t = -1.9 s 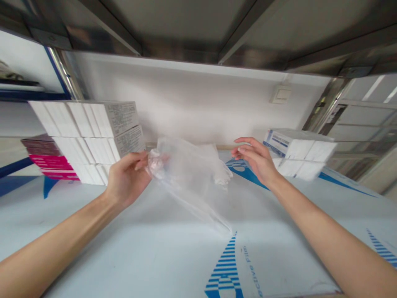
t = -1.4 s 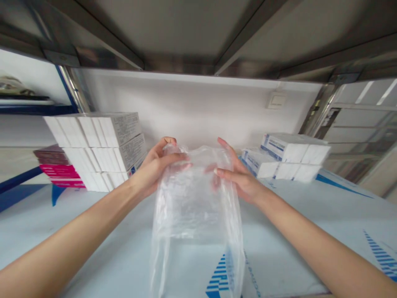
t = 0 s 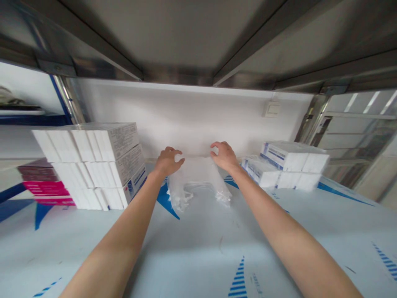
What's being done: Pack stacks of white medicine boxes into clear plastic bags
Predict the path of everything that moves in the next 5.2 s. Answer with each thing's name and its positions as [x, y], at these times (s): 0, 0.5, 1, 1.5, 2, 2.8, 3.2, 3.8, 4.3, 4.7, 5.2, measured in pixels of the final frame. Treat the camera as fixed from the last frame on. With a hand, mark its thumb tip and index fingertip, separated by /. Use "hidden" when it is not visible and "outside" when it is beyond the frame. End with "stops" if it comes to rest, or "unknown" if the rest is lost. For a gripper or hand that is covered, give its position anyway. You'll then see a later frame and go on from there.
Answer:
clear plastic bag: [282, 156] [282, 156] [282, 156] [282, 156] [282, 156] [282, 156] [278, 155] [241, 158] [203, 223] [206, 227] [208, 229]
stack of white medicine boxes: [282, 156] [282, 156] [282, 156] [282, 156] [282, 156] [282, 156] [277, 155] [240, 158] [202, 225] [205, 228] [208, 226]
left hand: [183, 160]/[181, 154] [190, 173]/[188, 162] unknown
right hand: [211, 153]/[210, 148] [194, 168]/[199, 161] [195, 171]/[199, 164] [195, 172]/[199, 165] [215, 153]/[210, 151] [280, 157]/[271, 151] [276, 156]/[277, 146] [262, 153]/[256, 141] [232, 243]/[209, 202] [227, 248]/[204, 210] [234, 225]/[243, 219]

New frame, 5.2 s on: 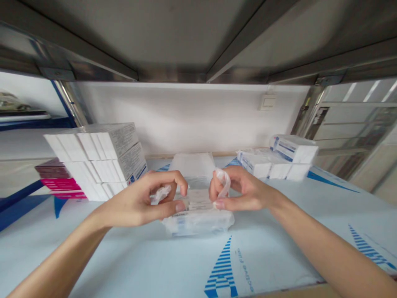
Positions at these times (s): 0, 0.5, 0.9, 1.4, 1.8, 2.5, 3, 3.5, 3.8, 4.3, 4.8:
clear plastic bag: [197, 214] [201, 227] [199, 230] [199, 231] [197, 212] [197, 212] [197, 212] [197, 212] [197, 212] [197, 212] [207, 203]
stack of white medicine boxes: [198, 212] [199, 210] [197, 209] [189, 208] [198, 177] [74, 224] [60, 227] stops
left hand: [187, 204]/[183, 202] [181, 221]/[185, 200] [179, 223]/[182, 192] [182, 225]/[181, 192] [177, 207]/[159, 164] [78, 249]/[56, 193] [42, 266]/[55, 210] [32, 269]/[53, 211] [34, 269]/[55, 210] [105, 250]/[119, 231] [171, 197]/[175, 170]
right hand: [214, 208]/[222, 204] [222, 218]/[219, 208] [218, 229]/[200, 196] [197, 227]/[177, 189] [199, 177]/[197, 139] [43, 237]/[66, 182] [40, 264]/[53, 216] [30, 262]/[55, 215] [32, 264]/[61, 216] [145, 199]/[122, 189] [180, 183]/[176, 176]

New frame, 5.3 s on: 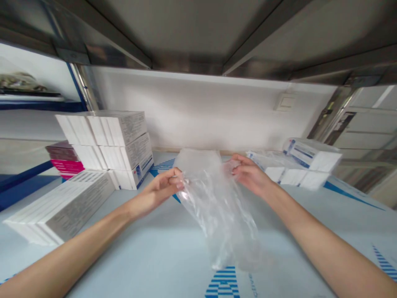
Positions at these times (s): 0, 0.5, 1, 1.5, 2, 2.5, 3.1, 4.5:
clear plastic bag: [220, 214] [217, 228] [213, 207] [206, 192] [200, 182] [201, 178] [196, 176] [189, 176]
left hand: [187, 186]/[184, 189] [183, 201]/[178, 204] [187, 202]/[179, 190] [180, 186]/[180, 191] [186, 188]/[183, 168] [188, 192]/[185, 172] [169, 176]/[168, 173] [152, 171]/[152, 164]
right hand: [233, 172]/[235, 166] [253, 163]/[252, 161] [257, 159]/[258, 156] [235, 165]/[245, 166] [211, 200]/[214, 200] [209, 184]/[209, 187] [228, 168]/[235, 175] [226, 196]/[226, 187]

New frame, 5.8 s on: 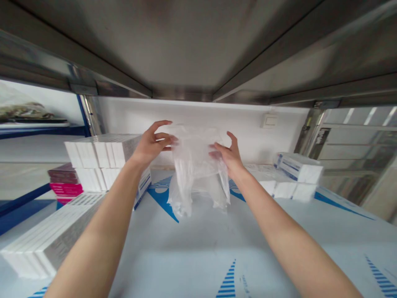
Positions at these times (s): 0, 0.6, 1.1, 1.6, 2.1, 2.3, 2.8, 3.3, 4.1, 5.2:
clear plastic bag: [197, 161] [197, 175] [196, 181] [198, 181] [198, 181] [197, 185] [196, 182] [195, 184] [198, 182] [203, 180]
left hand: [177, 141]/[173, 128] [184, 164]/[184, 157] [183, 177]/[180, 170] [183, 173]/[185, 168] [187, 161]/[187, 161] [192, 169]/[193, 164] [192, 178]/[190, 171] [192, 179]/[190, 173] [184, 170]/[183, 166] [212, 168]/[218, 168]
right hand: [213, 144]/[226, 133] [212, 170]/[212, 164] [207, 175]/[212, 174] [210, 177]/[213, 169] [208, 162]/[208, 156] [196, 166]/[195, 162] [193, 179]/[197, 170] [194, 179]/[197, 173] [212, 172]/[211, 167] [224, 174]/[220, 172]

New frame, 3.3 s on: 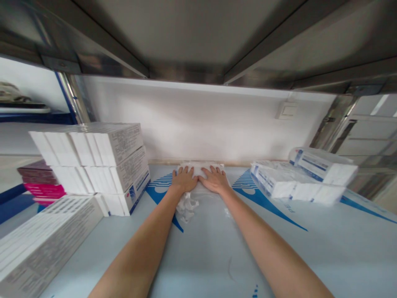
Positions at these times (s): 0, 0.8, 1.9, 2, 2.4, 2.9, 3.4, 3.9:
clear plastic bag: [200, 180] [203, 179] [209, 179] stops
clear plastic bag: [324, 166] [324, 166] [324, 166] [324, 166] [324, 166] [326, 163] [307, 162] [251, 215]
stack of white medicine boxes: [324, 166] [324, 166] [324, 166] [324, 166] [324, 166] [325, 163] [304, 162] [247, 217]
left hand: [197, 176]/[194, 168] [187, 164]/[186, 160] [224, 165]/[230, 165] [240, 177]/[248, 177] [288, 186]/[288, 183] [304, 186]/[303, 183] [294, 155]/[286, 138] [242, 235]/[240, 179]
right hand: [198, 176]/[202, 168] [219, 167]/[218, 161] [236, 171]/[230, 169] [247, 177]/[239, 174] [311, 170]/[301, 163] [325, 163]/[352, 151] [326, 162]/[334, 151] [293, 225]/[264, 177]

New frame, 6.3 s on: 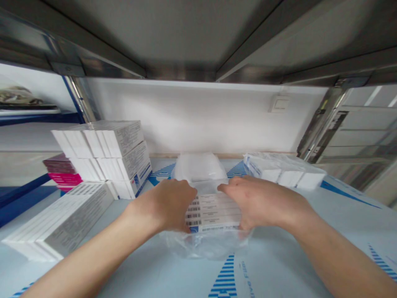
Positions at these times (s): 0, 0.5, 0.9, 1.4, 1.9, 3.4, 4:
clear plastic bag: [208, 232] [207, 238] [209, 242] [205, 226] [205, 226] [205, 226] [233, 206]
stack of white medicine boxes: [211, 214] [211, 215] [204, 217] [211, 185] [103, 182] [50, 202] [50, 202]
right hand: [241, 233]/[226, 204] [237, 238]/[210, 196] [220, 238]/[197, 196] [219, 184]/[210, 149] [67, 158]/[100, 138] [179, 207]/[156, 206] [218, 168]/[216, 164]

